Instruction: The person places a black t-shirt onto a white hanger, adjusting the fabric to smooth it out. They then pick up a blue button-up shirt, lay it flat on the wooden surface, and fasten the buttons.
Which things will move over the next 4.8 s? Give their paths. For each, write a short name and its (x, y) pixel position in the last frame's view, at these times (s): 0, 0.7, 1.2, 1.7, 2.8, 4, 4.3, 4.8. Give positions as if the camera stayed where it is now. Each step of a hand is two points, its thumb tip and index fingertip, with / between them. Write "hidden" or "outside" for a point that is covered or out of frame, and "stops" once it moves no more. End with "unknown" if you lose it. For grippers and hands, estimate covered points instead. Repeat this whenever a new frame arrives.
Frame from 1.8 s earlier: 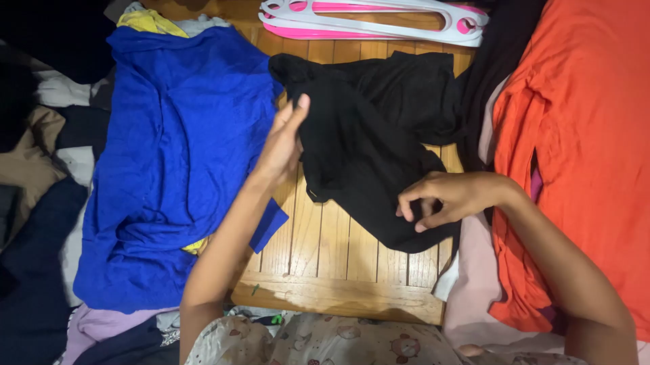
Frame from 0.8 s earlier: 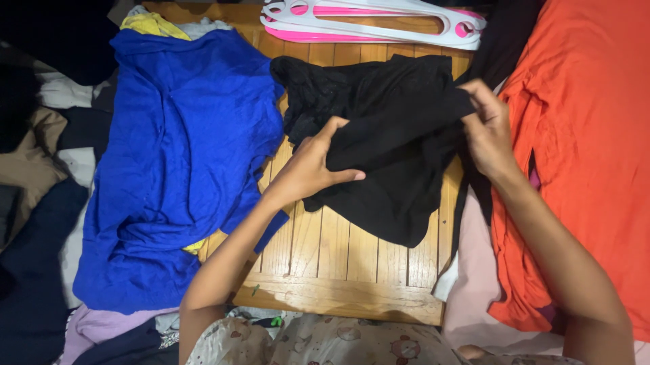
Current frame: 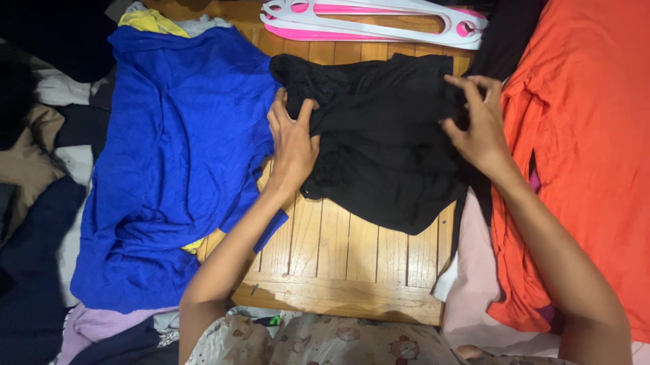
black t-shirt: (378, 140) (377, 156) (312, 136) (322, 129) (304, 120) (312, 121) (312, 121) (305, 117)
white plastic hanger: (374, 17) (374, 17) (374, 17) (374, 17) (369, 8) (366, 112) (362, 180) (365, 197)
left hand: (315, 136)/(314, 106) (334, 149)/(333, 91) (254, 140)/(207, 63) (269, 131)/(278, 93) (329, 158)/(311, 159) (299, 134)/(300, 105) (297, 144)/(320, 108) (319, 131)/(325, 111)
right hand: (445, 122)/(448, 77) (426, 142)/(404, 99) (397, 105)/(360, 56) (373, 117)/(377, 93) (412, 13)/(413, 5) (423, 117)/(431, 97) (402, 162)/(403, 142) (397, 181)/(394, 165)

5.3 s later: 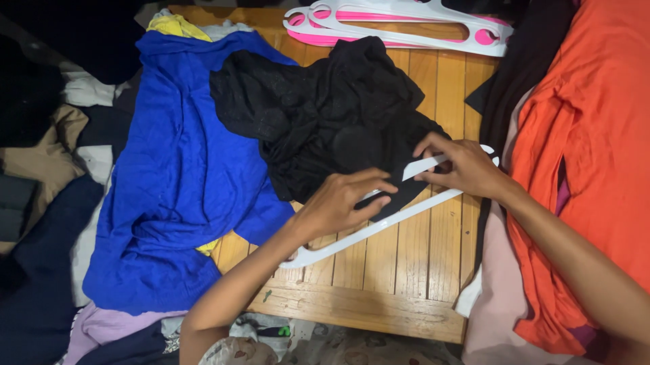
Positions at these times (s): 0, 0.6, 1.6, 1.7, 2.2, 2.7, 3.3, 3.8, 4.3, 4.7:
black t-shirt: (330, 124) (335, 132) (335, 137) (336, 136) (344, 136) (350, 138) (352, 141) (350, 139) (353, 139) (371, 132)
white plastic hanger: (388, 201) (397, 176) (399, 176) (400, 176) (393, 178) (394, 176) (393, 177) (394, 176) (394, 175) (407, 151)
left hand: (387, 200)/(393, 192) (398, 256)/(397, 253) (405, 148)/(396, 144) (404, 145)/(395, 142) (439, 160)/(430, 164) (413, 135)/(417, 133) (388, 114)/(385, 114) (411, 140)/(410, 140) (416, 152)/(416, 149) (329, 131)/(316, 84)
right hand: (422, 179)/(418, 156) (431, 158)/(434, 123) (423, 160)/(428, 130) (424, 160)/(429, 130) (428, 165)/(434, 129) (436, 158)/(436, 124) (438, 159)/(437, 131) (438, 159)/(434, 124) (436, 157)/(426, 127) (456, 140)/(455, 116)

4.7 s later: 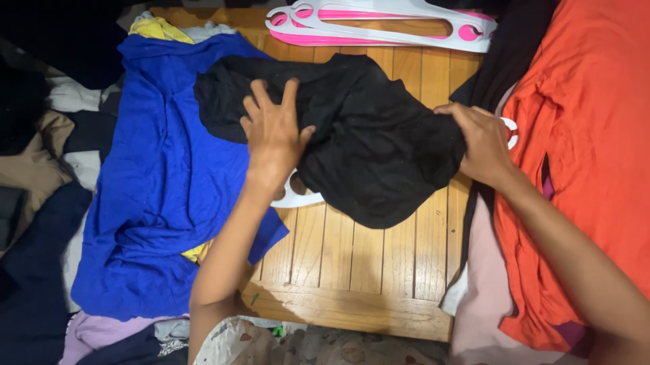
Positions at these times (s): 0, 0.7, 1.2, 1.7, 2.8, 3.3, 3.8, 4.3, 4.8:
black t-shirt: (350, 132) (347, 146) (346, 148) (360, 138) (355, 145) stops
white plastic hanger: (388, 150) (385, 173) (377, 175) (380, 161) (377, 171) stops
left hand: (310, 131)/(294, 84) (266, 105)/(254, 96) (284, 88)/(271, 84) (255, 81)/(223, 9) (297, 107)/(293, 95) (345, 116)/(337, 106) (339, 104)/(328, 108) (344, 133)/(340, 124) (363, 193)/(356, 192)
right hand: (438, 138)/(436, 113) (431, 154)/(415, 136) (419, 154)/(403, 137) (441, 153)/(432, 138) (421, 148)/(420, 131) (424, 153)/(425, 130) (423, 160)/(421, 129) (424, 154)/(425, 125) (425, 150)/(424, 125)

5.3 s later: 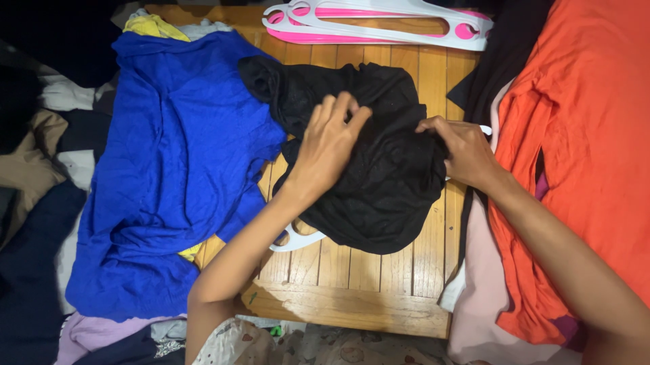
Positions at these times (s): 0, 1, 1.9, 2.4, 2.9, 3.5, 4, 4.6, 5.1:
black t-shirt: (357, 147) (348, 145) (350, 152) (340, 154) (393, 141) (385, 126) (379, 127) (371, 119) (371, 119)
white plastic hanger: (378, 172) (376, 171) (364, 168) (351, 171) (418, 141) (411, 141) (403, 149) (399, 131) (404, 133)
left hand: (361, 126)/(365, 118) (387, 151)/(394, 152) (308, 100)/(297, 83) (290, 104)/(287, 82) (312, 110)/(310, 92) (299, 94)/(285, 70) (314, 154)/(311, 160) (251, 136)/(254, 138) (258, 138)/(266, 150)
right hand: (420, 153)/(420, 128) (420, 152)/(415, 124) (414, 152)/(404, 133) (405, 154)/(389, 134) (490, 132)/(478, 111) (479, 143)/(472, 118) (468, 147)/(460, 121) (476, 139)/(473, 113) (471, 141)/(473, 114)

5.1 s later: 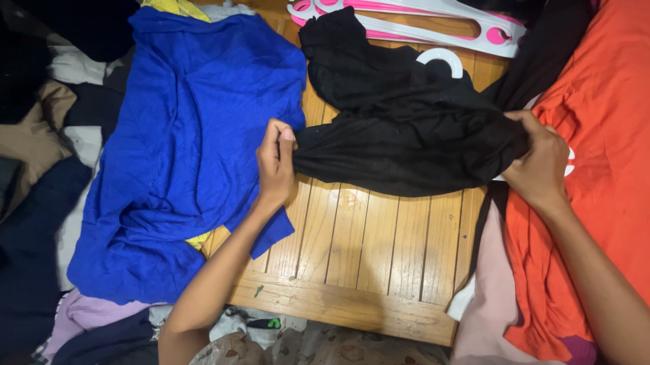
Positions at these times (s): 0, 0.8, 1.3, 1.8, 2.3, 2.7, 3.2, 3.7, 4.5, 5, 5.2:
white plastic hanger: (429, 136) (434, 134) (437, 132) (434, 131) (431, 133) (433, 132) (434, 134) (434, 134) (441, 124) (439, 128) (437, 132)
left hand: (284, 130)/(291, 143) (338, 167)/(319, 179) (358, 202)/(346, 193) (293, 132)/(294, 156) (276, 124)/(277, 139) (284, 124)/(283, 129) (301, 135)/(299, 135) (301, 143)/(307, 146) (348, 215)/(348, 221) (322, 145)/(321, 129) (323, 143)/(324, 133)

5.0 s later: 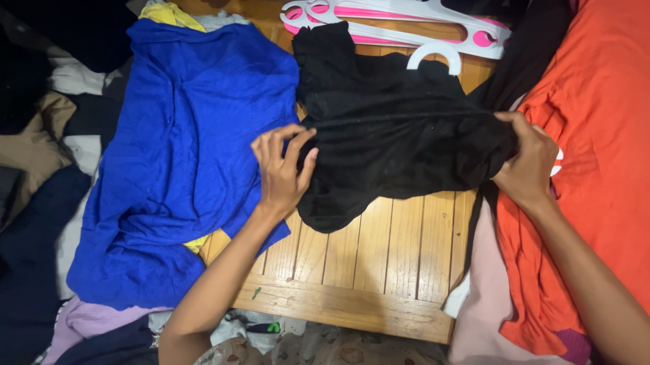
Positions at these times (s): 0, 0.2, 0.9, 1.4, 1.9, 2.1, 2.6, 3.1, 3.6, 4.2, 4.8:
left hand: (314, 148)/(313, 132) (315, 146)/(316, 136) (305, 143)/(302, 138) (298, 145)/(300, 146) (304, 150)/(308, 153) (282, 138)/(281, 135) (288, 132)/(287, 143) (270, 136)/(273, 143) (297, 139)/(288, 130) (314, 146)/(310, 134) (305, 155)/(306, 157)

